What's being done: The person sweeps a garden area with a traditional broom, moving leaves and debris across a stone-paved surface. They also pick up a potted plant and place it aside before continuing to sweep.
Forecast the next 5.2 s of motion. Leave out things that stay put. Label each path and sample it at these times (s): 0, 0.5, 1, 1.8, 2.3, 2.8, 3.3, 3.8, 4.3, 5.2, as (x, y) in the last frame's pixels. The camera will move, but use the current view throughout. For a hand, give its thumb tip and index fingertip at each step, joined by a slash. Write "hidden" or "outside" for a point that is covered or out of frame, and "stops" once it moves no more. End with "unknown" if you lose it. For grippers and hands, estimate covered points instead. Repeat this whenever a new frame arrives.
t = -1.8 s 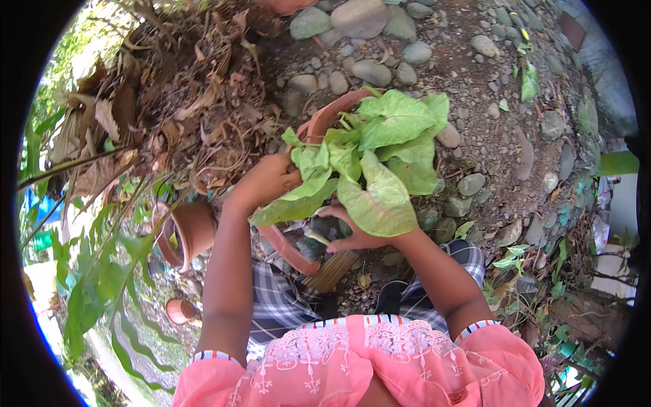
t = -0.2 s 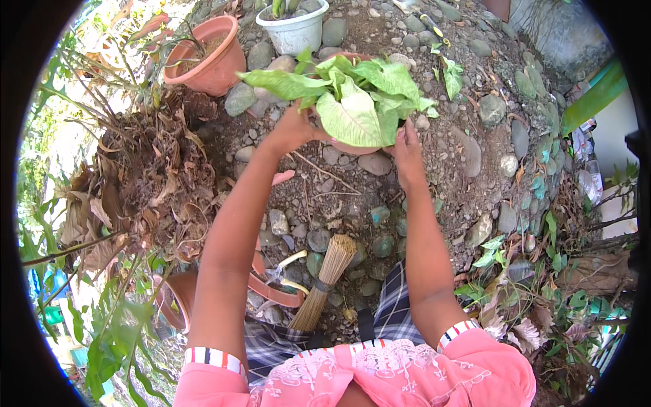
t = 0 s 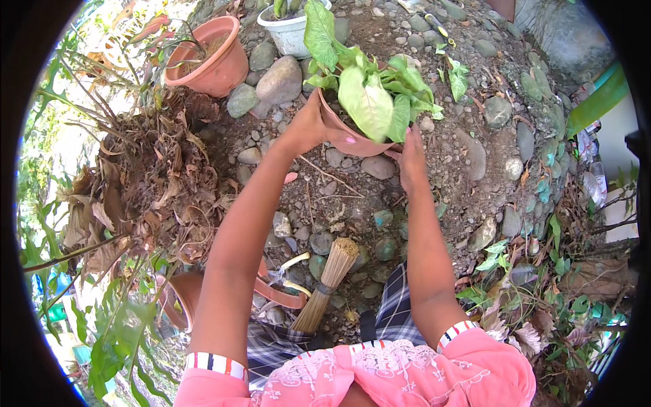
loose green leaf: (458, 79) (458, 79) (458, 79) (458, 79) (479, 77) (480, 84) (476, 164) hidden hidden hidden
left hand: (352, 140)/(330, 83) (365, 135)/(344, 105) (350, 187)/(330, 156) (361, 177)/(333, 155) (360, 179)/(332, 157) (362, 179)/(334, 156) (362, 175)/(334, 155) (361, 174)/(335, 154) (360, 173)/(336, 156) (355, 178)/(328, 157)
right hand: (404, 126)/(406, 120) (414, 119)/(416, 114) (436, 125)/(417, 124) (433, 74)/(432, 66) (448, 59)/(449, 56) (448, 66)/(452, 68) (476, 155)/(479, 157) (446, 128)/(444, 120) (478, 124)/(484, 116) (503, 92)/(499, 81)

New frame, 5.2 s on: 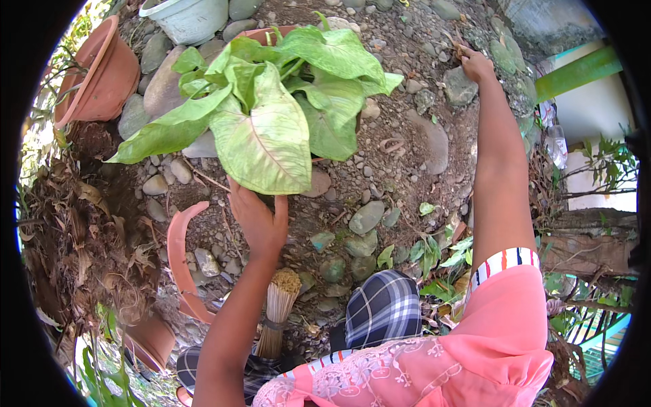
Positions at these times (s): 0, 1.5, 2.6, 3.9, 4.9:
tapered curved pot rim shard: (177, 244) (177, 244) (173, 256) (184, 336) (184, 336)
left hand: (281, 192)/(243, 170) (288, 186)/(257, 169) (214, 243)/(196, 224) (228, 232)/(217, 222) (207, 121)/(211, 114)
right hand: (464, 60)/(459, 47) (447, 73)/(439, 62) (260, 214)/(266, 209) (249, 240)/(245, 227) (246, 229)/(248, 218)

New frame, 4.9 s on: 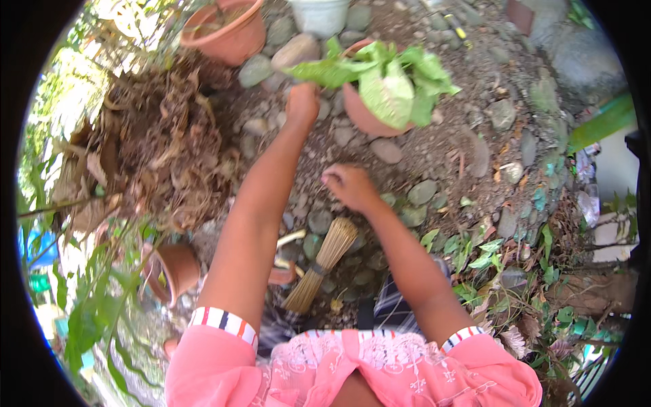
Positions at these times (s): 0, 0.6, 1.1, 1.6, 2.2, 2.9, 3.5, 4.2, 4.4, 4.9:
straw stick broom: (320, 265) (320, 265) (320, 265) (320, 265) (320, 265) (320, 265) (320, 265) (325, 261) (324, 264) (306, 294)
pruning shears with cream handles: (288, 247) (288, 247) (288, 247) (288, 247) (288, 247) (288, 247) (273, 241) (308, 154) stops
curved terracotta pot rim band: (282, 275) (282, 275) (282, 275) (282, 275) (282, 275) (255, 268) stops
left hand: (315, 94)/(319, 90) (247, 188)/(248, 164) (246, 186)/(246, 173) (229, 256)/(224, 245) (232, 227)/(232, 219) (219, 239)/(218, 235) (245, 231)/(235, 226) (261, 236)/(245, 233) (259, 241)/(247, 234) (258, 299)/(248, 281)
right hand: (326, 179)/(328, 173) (321, 189)/(322, 182) (323, 189)/(325, 185) (314, 205)/(316, 197) (310, 216)/(310, 208) (304, 226)/(304, 219) (302, 223)/(301, 221) (318, 298)/(300, 278) (325, 296)/(301, 275) (303, 288)/(303, 282)

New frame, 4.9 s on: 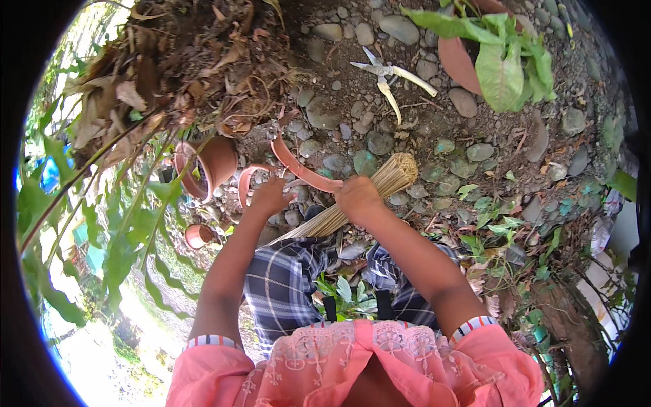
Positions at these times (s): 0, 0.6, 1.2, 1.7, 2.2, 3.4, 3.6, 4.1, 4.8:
straw stick broom: (346, 207) (365, 298) (507, 290) (499, 334) outside hidden (567, 345) hidden outside
left hand: (297, 203)/(288, 181) (342, 307)/(330, 277) (423, 403)/(430, 386) (301, 379)/(289, 366) (285, 369)/(275, 357) (289, 333)/(289, 310) (271, 334)/(266, 310) (253, 309)/(250, 280) (237, 240)/(250, 205)
right hand: (346, 202)/(346, 195) (460, 310)/(464, 265) (569, 392)/(595, 330) (541, 360)/(555, 290) outside/(503, 368) unknown

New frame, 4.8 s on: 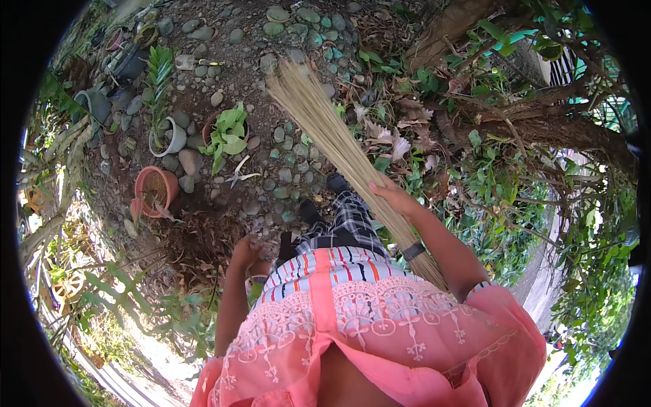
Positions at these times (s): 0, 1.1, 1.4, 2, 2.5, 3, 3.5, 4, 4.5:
straw stick broom: (356, 168) (413, 222) (375, 210) (419, 217) (430, 237) (386, 226) (445, 265) (421, 233) (363, 182)
left hand: (260, 245)/(253, 238) (253, 228)/(247, 220) (263, 234)/(258, 226) (257, 232)/(252, 222) (260, 210)/(255, 200) (269, 212)/(265, 202) (263, 216)/(260, 206) (280, 199)/(276, 189) (297, 205)/(295, 203)
right hand: (376, 187)/(376, 176) (411, 236)/(410, 233) (388, 246)/(386, 236) (416, 247)/(412, 239) (423, 244)/(420, 245) (392, 237)/(389, 232) (433, 274)/(434, 269) (416, 235)/(413, 235) (380, 243)/(389, 214)

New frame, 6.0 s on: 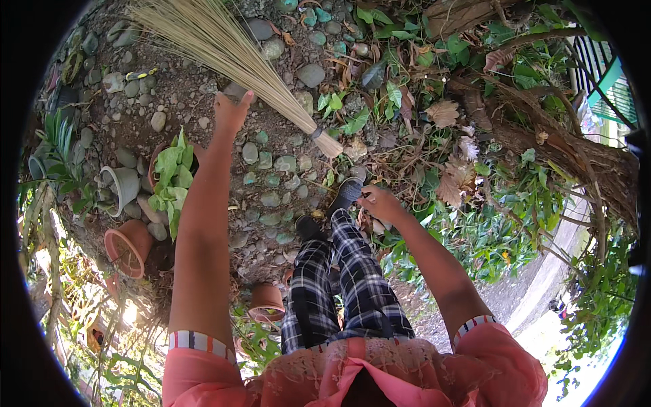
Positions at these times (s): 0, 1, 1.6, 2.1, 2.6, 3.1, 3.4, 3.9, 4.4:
small green leafy sprig: (331, 103) (331, 103) (321, 132) (380, 202) hidden hidden hidden hidden hidden
bunch of vines and dry leaves: (392, 92) (392, 92) (392, 92) (392, 92) (392, 92) (398, 89) (421, 152) (372, 89) (367, 84)
left hand: (254, 93)/(215, 93) (260, 98)/(217, 77) (259, 98)/(217, 78) (259, 98)/(217, 78) (261, 101)/(222, 81) (259, 100)/(217, 79) (263, 103)/(227, 85) (253, 105)/(232, 99) (260, 103)/(232, 91)
right hand: (359, 201)/(365, 190) (331, 95)/(343, 82) (322, 94)/(331, 99) (383, 154)/(389, 157) (373, 84)/(377, 58) (388, 121)/(385, 114) (416, 198)/(419, 191) (376, 71)/(377, 48) (373, 67)/(369, 52)

